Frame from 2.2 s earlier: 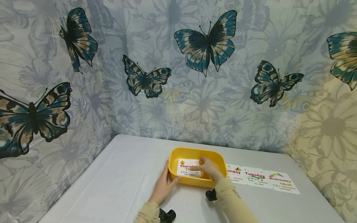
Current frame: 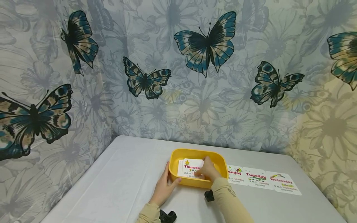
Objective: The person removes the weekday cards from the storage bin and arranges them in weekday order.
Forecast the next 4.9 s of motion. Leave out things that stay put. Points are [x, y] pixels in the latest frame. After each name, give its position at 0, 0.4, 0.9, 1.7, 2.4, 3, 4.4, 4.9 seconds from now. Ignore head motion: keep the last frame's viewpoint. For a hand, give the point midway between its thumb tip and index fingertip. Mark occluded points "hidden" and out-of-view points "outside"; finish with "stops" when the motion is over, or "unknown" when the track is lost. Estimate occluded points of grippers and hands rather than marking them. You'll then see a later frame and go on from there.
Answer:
white Thursday card: [194, 168] [196, 166] [196, 165] [212, 173] [239, 199] [243, 198] [237, 196] [237, 196]
right hand: [204, 167] [206, 164] [209, 160] [225, 168] [251, 190] [256, 192] [251, 195] unknown

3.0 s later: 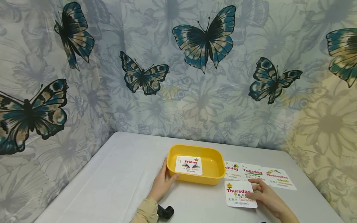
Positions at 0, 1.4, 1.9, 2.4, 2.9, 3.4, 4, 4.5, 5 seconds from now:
white Thursday card: [240, 194] [234, 192] [233, 192] [233, 192] [237, 193] stops

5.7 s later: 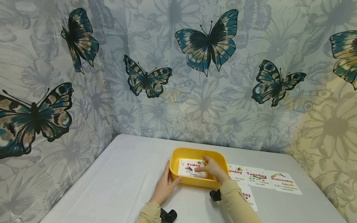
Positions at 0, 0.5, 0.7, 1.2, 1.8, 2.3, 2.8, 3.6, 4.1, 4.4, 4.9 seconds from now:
white Friday card: [194, 168] [193, 169] [193, 169] [194, 169] [195, 169] [197, 165] [200, 163] [220, 162] [244, 176] [258, 185] [269, 196]
right hand: [203, 164] [203, 166] [203, 166] [204, 169] [205, 169] [208, 162] [213, 158] [236, 159] [260, 173] [274, 180] [282, 185]

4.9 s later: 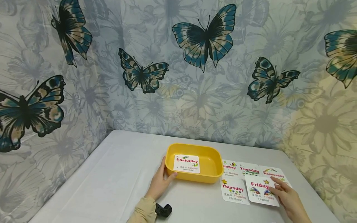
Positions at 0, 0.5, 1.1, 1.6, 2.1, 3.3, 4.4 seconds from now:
right hand: [274, 180] [274, 185] [274, 188] [274, 189] [274, 190] [271, 182] [222, 156]

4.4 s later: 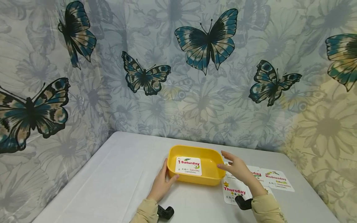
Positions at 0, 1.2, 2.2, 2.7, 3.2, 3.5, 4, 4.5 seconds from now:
white Saturday card: [190, 166] [190, 166] [190, 166] [191, 167] [192, 167] [193, 166] [195, 163] [196, 160]
right hand: [224, 158] [200, 163] [201, 165] [201, 167] [202, 168] [203, 168] [207, 161] [209, 155]

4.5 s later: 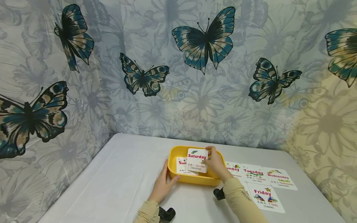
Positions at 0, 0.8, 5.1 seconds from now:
white Saturday card: [197, 160] [218, 166] [292, 201]
right hand: [210, 155] [233, 159] unknown

